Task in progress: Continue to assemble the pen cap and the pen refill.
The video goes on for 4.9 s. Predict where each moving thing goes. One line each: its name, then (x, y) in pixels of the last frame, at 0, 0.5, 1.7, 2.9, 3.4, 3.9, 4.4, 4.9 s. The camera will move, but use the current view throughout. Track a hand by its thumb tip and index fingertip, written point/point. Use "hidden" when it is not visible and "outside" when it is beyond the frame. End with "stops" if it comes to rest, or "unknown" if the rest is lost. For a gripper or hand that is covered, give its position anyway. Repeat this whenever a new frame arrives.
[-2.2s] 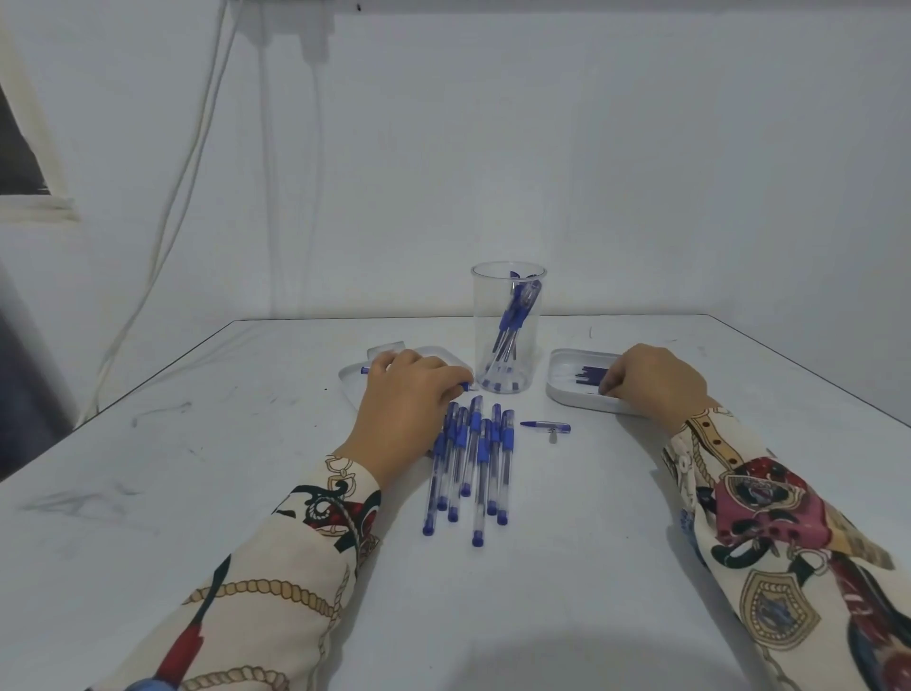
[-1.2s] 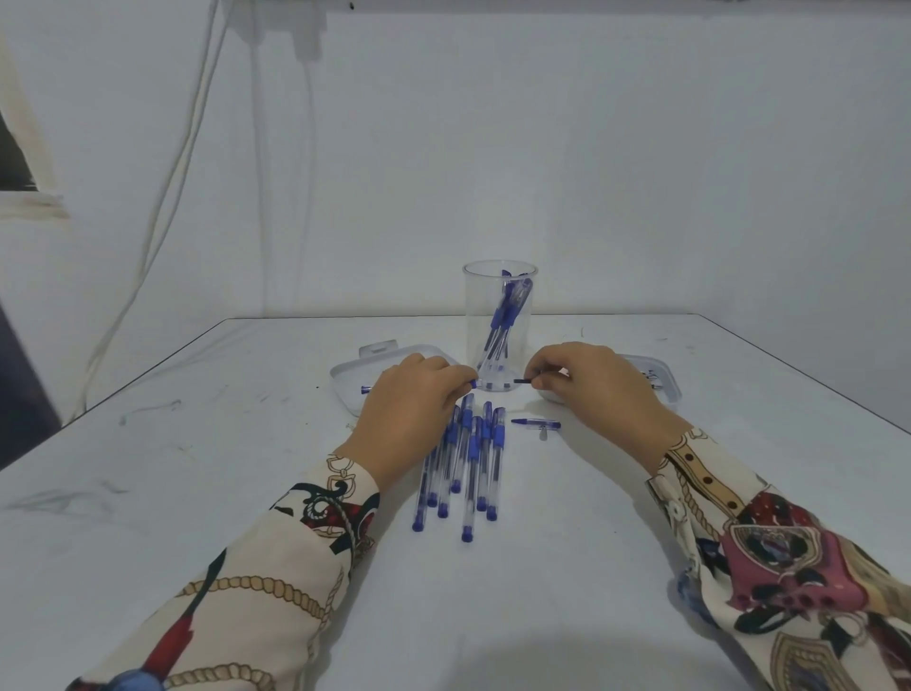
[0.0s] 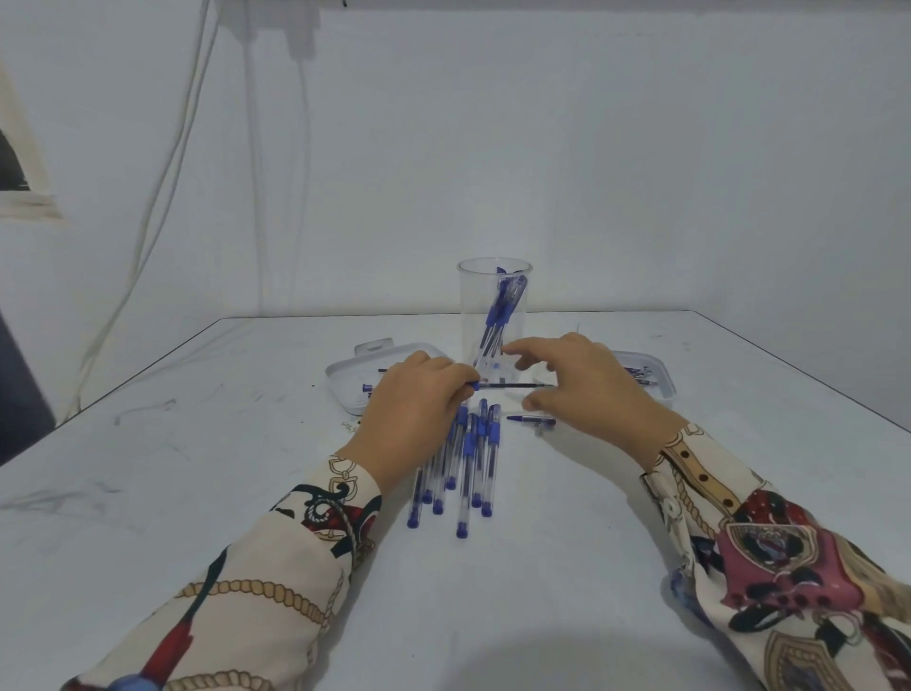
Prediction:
thin blue pen refill: (517, 385) (485, 385) hidden hidden hidden hidden hidden hidden
small silver pen tip: (539, 430) (539, 430) (537, 431) (502, 389) stops
left hand: (468, 379)/(477, 370) (468, 378)/(474, 368) (474, 384)/(481, 374) (481, 381)/(487, 371) (480, 386)/(485, 377) stops
right hand: (520, 395)/(500, 343) (527, 377)/(527, 383) (530, 429)/(529, 428) (506, 391)/(500, 389) (507, 359)/(500, 397) (506, 362)/(500, 405) (504, 365)/(501, 406) (502, 374)/(501, 401)

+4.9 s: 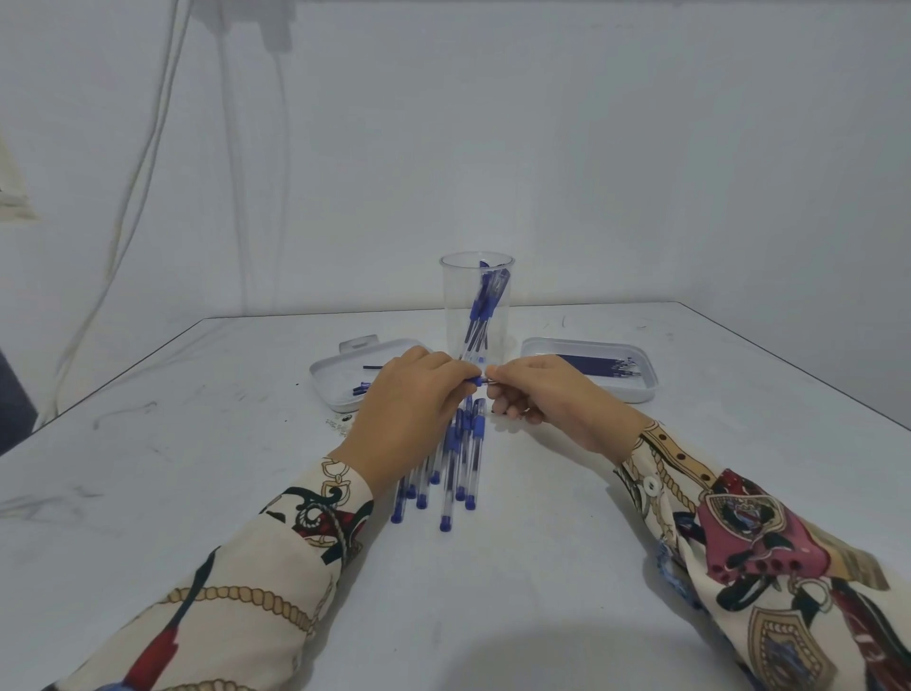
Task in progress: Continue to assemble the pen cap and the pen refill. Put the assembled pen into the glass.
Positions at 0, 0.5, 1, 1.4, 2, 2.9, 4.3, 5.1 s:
clear pen with blue grip: (423, 383) (417, 383) (416, 387) (417, 389) (425, 397) (428, 401) (487, 273) (482, 317)
clear pen cap with blue clip: (513, 412) (513, 412) (507, 390) (497, 389) (481, 396) hidden (509, 234) hidden
left hand: (470, 382)/(475, 373) (459, 378)/(465, 368) (460, 377)/(468, 364) (461, 380)/(468, 370) (489, 394)/(490, 370) (493, 397)/(486, 404) (486, 300)/(450, 275) (454, 336)/(433, 309)
right hand: (485, 367)/(485, 394) (510, 378)/(510, 385) (512, 384)/(503, 386) (500, 387)/(490, 383) (496, 399)/(494, 389) (499, 403)/(500, 402) (513, 231)/(507, 218) (513, 288)/(500, 284)

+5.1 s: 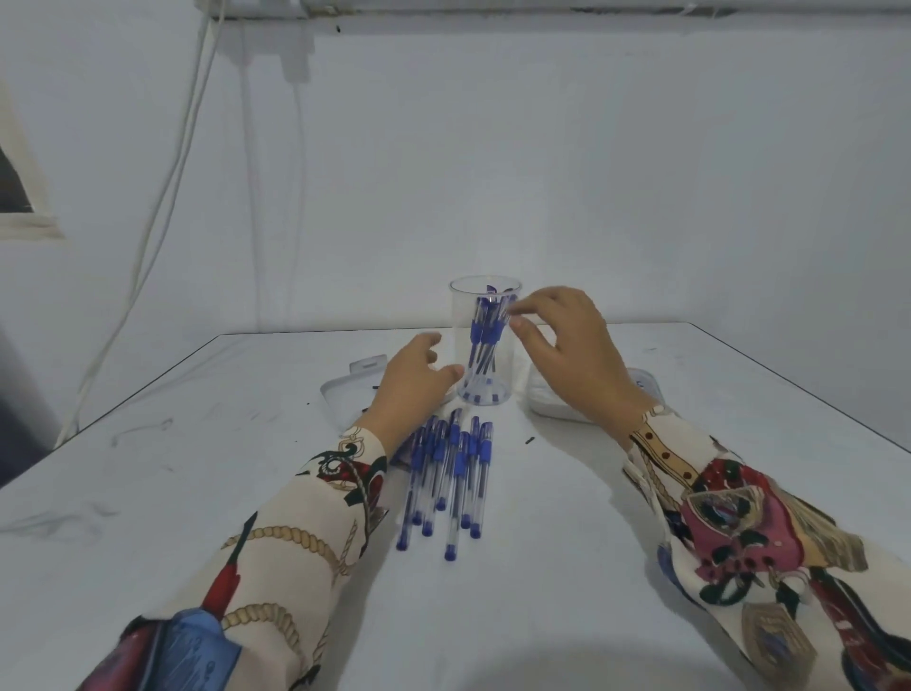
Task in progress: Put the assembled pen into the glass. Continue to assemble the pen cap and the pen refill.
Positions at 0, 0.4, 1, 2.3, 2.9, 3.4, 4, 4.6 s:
clear pen with blue grip: (481, 480) (481, 480) (492, 478) (441, 430) (434, 428) (425, 426) (416, 419) (434, 422)
clear pen cap with blue clip: (487, 435) (487, 435) (506, 444) (491, 423) (501, 421) (511, 418) (523, 435) (521, 436)
left hand: (462, 361)/(442, 333) (448, 404)/(454, 387) (449, 406)/(454, 385) (499, 420)/(494, 402) (500, 417)/(494, 416) (503, 419)/(488, 419) (476, 408)/(476, 396) (489, 416)/(497, 411)
right hand: (520, 316)/(508, 311) (500, 436)/(479, 429) (500, 450)/(493, 448) (504, 422)/(494, 416) (502, 425)/(495, 415) (513, 418)/(504, 411) (531, 425)/(532, 424) (496, 420)/(498, 438)

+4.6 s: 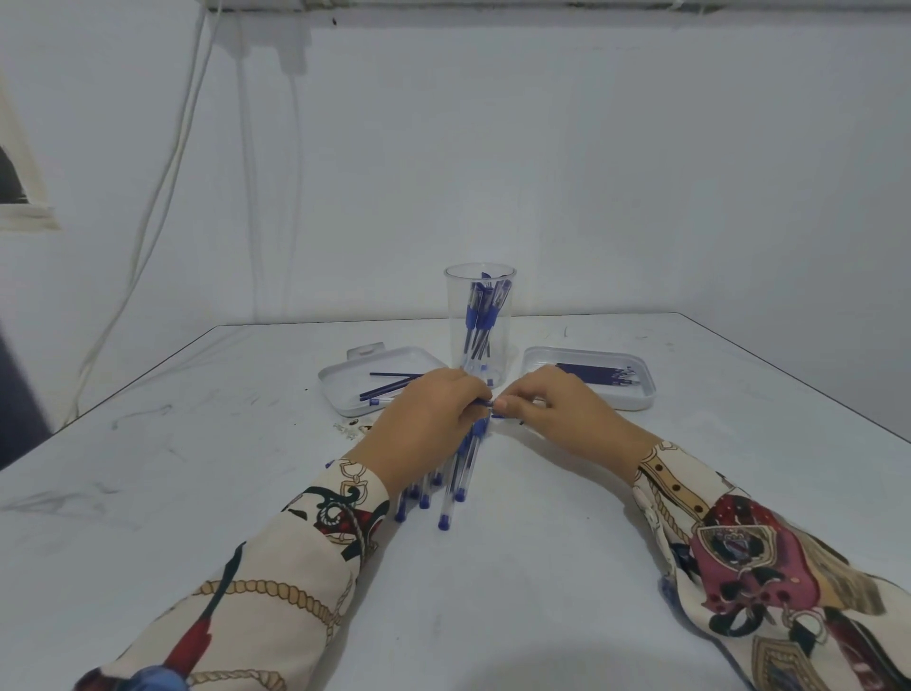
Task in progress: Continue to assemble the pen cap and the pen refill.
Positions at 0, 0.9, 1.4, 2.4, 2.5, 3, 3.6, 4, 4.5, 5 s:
clear pen with blue grip: (430, 402) (427, 404) (426, 404) (421, 404) (421, 404) (428, 402) (417, 402) (420, 395) (391, 378) (347, 355)
small silver pen tip: (491, 403) (493, 395) (503, 397) (518, 421) stops
thin blue pen refill: hidden hidden hidden hidden hidden (488, 399) (483, 397) (490, 393) (502, 381) (440, 367)
left hand: (484, 396)/(491, 392) (479, 390)/(490, 389) (478, 389)/(484, 389) (468, 387)/(475, 385) (468, 388)/(477, 385) (478, 395)/(488, 391) (474, 392)/(480, 384) (456, 386)/(468, 374) (420, 372)/(433, 365) (370, 348)/(386, 343)
right hand: (490, 400)/(492, 418) (495, 391)/(490, 396) (506, 403)/(503, 393) (518, 422)/(505, 419) (518, 423)/(506, 416) (495, 401)/(485, 393) (510, 393)/(502, 391) (514, 391)/(512, 389) (538, 377)/(530, 378) (476, 350)/(465, 353)

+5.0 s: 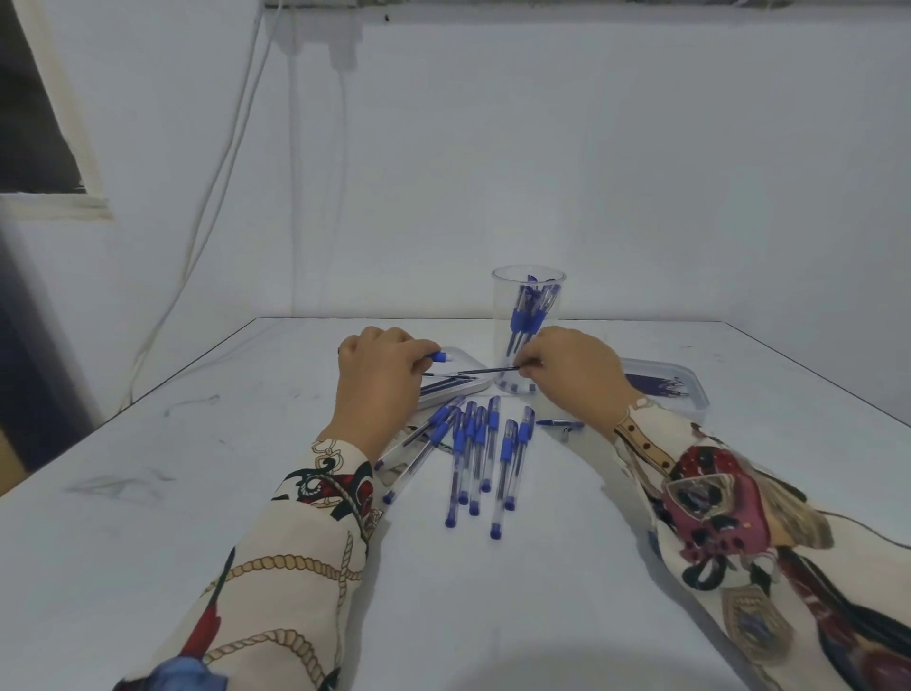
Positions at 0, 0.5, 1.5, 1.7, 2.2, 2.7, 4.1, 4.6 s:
clear pen with blue grip: (396, 355) (387, 350) (451, 383) stops
thin blue pen refill: (487, 370) (436, 373) hidden hidden hidden hidden hidden hidden
thin blue pen refill: hidden hidden hidden hidden (619, 386) (624, 391) (582, 374) (582, 378)
left hand: (419, 349)/(435, 345) (411, 341)/(425, 334) (482, 375)/(493, 368) (483, 377)/(495, 370) (483, 376)/(496, 370) (486, 377)/(498, 370) (483, 374)/(493, 366) (484, 372)/(491, 364)
right hand: (525, 355)/(512, 357) (468, 361)/(455, 363) (629, 382)/(613, 379) (635, 387)/(617, 387) (641, 390)/(626, 398) (640, 390)/(625, 397) (574, 372)/(556, 375) (575, 371)/(560, 377)

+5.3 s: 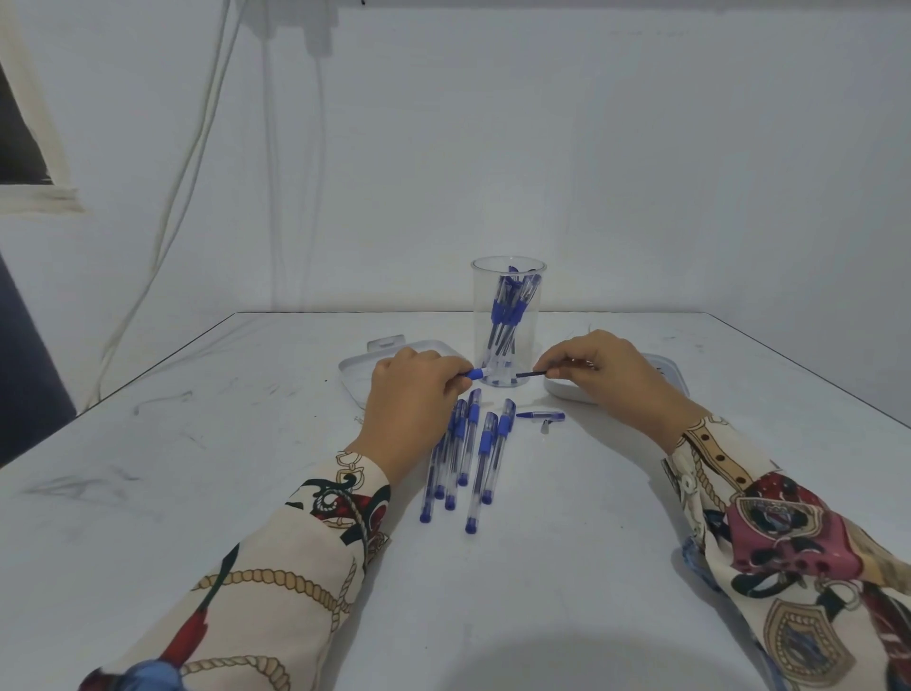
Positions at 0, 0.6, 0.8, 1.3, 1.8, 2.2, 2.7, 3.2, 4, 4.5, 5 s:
clear pen with blue grip: (430, 379) (431, 377) (432, 377) (433, 378) (444, 388) (430, 383) (443, 388) stops
small silver pen tip: (545, 427) (545, 427) (545, 427) (545, 427) (545, 427) (545, 427) (545, 427) (545, 428) (520, 386) stops
thin blue pen refill: (558, 370) (562, 366) (563, 366) (560, 367) (532, 383) (509, 377) (509, 386) hidden hidden hidden hidden
left hand: (464, 364)/(472, 357) (463, 361)/(470, 356) (464, 360)/(472, 358) (468, 364)/(476, 358) (483, 375)/(493, 363) (463, 367)/(473, 358) (480, 374)/(489, 362) (478, 375)/(489, 363) (480, 376)/(492, 365) stops
right hand: (550, 366)/(535, 370) (557, 361)/(540, 367) (557, 362)/(541, 367) (553, 364)/(536, 367) (503, 393)/(488, 344) (549, 371)/(547, 368) (521, 372)/(519, 382) (536, 428)/(530, 421) (524, 386)/(520, 382) (518, 376)/(513, 394) (516, 385)/(515, 391)

